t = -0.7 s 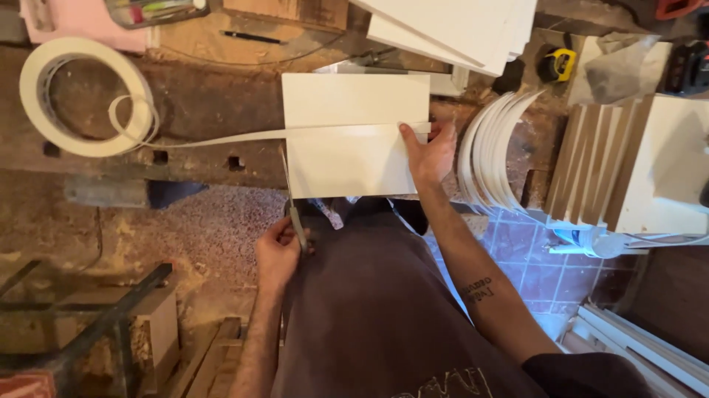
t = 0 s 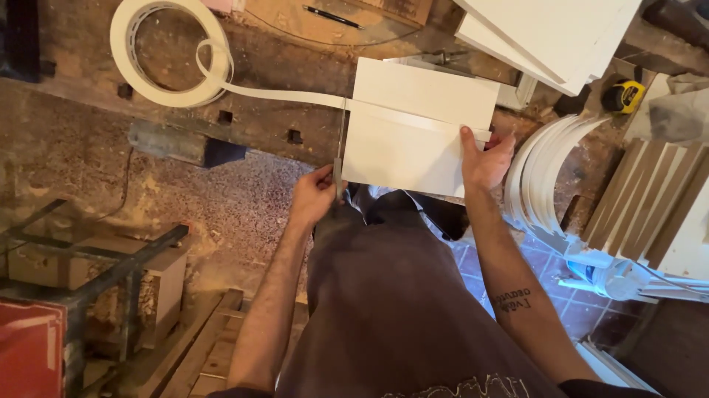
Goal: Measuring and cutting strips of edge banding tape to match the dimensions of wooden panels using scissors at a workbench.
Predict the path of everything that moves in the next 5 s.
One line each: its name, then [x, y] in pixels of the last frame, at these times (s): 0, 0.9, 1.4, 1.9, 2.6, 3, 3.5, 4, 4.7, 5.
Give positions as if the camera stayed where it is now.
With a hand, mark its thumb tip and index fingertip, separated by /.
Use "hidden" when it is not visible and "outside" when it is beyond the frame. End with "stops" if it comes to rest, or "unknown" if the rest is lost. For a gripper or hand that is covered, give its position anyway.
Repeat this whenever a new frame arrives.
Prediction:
metal scissors: [339, 166] [337, 170] [337, 166] [334, 164] [343, 162] [348, 161] [351, 161] [331, 162] [162, 231] [147, 175]
roll of white edge banding: [171, 51] [171, 51] [171, 51] [171, 51] [171, 51] [171, 51] [171, 51] [171, 51] [171, 51] [151, 49]
white edge banding strip: [417, 119] [419, 124] [415, 126] [416, 123] [535, 173] [558, 163] [519, 146] [525, 163] hidden hidden
left hand: [352, 183]/[339, 167] [346, 188]/[337, 172] [347, 187]/[337, 172] [344, 187]/[333, 171] [357, 187]/[346, 167] [357, 186]/[346, 167] [362, 188]/[350, 169] [344, 189]/[330, 171] [177, 230]/[158, 215] [162, 180]/[136, 156]
right hand: [462, 130]/[493, 140] [464, 129]/[491, 139] [480, 130]/[489, 140] [481, 129]/[491, 139] [531, 235]/[532, 245] [555, 224]/[560, 234] [517, 214]/[522, 222] [514, 236]/[537, 246] [212, 52]/[194, 44] [189, 112]/[203, 107]

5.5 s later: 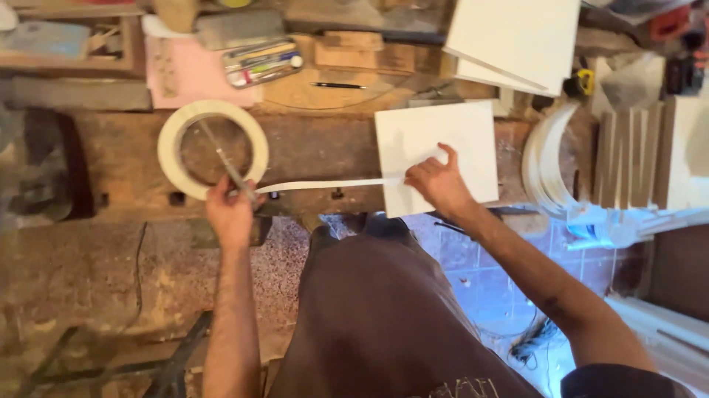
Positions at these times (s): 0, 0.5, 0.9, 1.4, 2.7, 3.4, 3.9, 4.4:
metal scissors: [230, 168] [310, 198] [386, 208] [409, 217] [392, 200] [385, 205] [402, 202] [405, 198]
roll of white edge banding: [213, 149] [234, 138] stops
white edge banding strip: [338, 184] [432, 160] [437, 157] [444, 150] [437, 145] [448, 147] [523, 163] [525, 151]
left hand: [252, 182]/[234, 174] [331, 214]/[306, 202] [406, 228]/[381, 217] [429, 236]/[403, 228] [410, 218]/[389, 206] [400, 219]/[383, 209] [419, 221]/[399, 210] [420, 219]/[401, 204]
right hand: [406, 179]/[412, 176] [480, 147]/[496, 134] [474, 152]/[482, 147] [492, 140]/[505, 137] [488, 138]/[502, 141] [506, 145]/[514, 148] [547, 212]/[554, 220] [557, 205]/[562, 206]

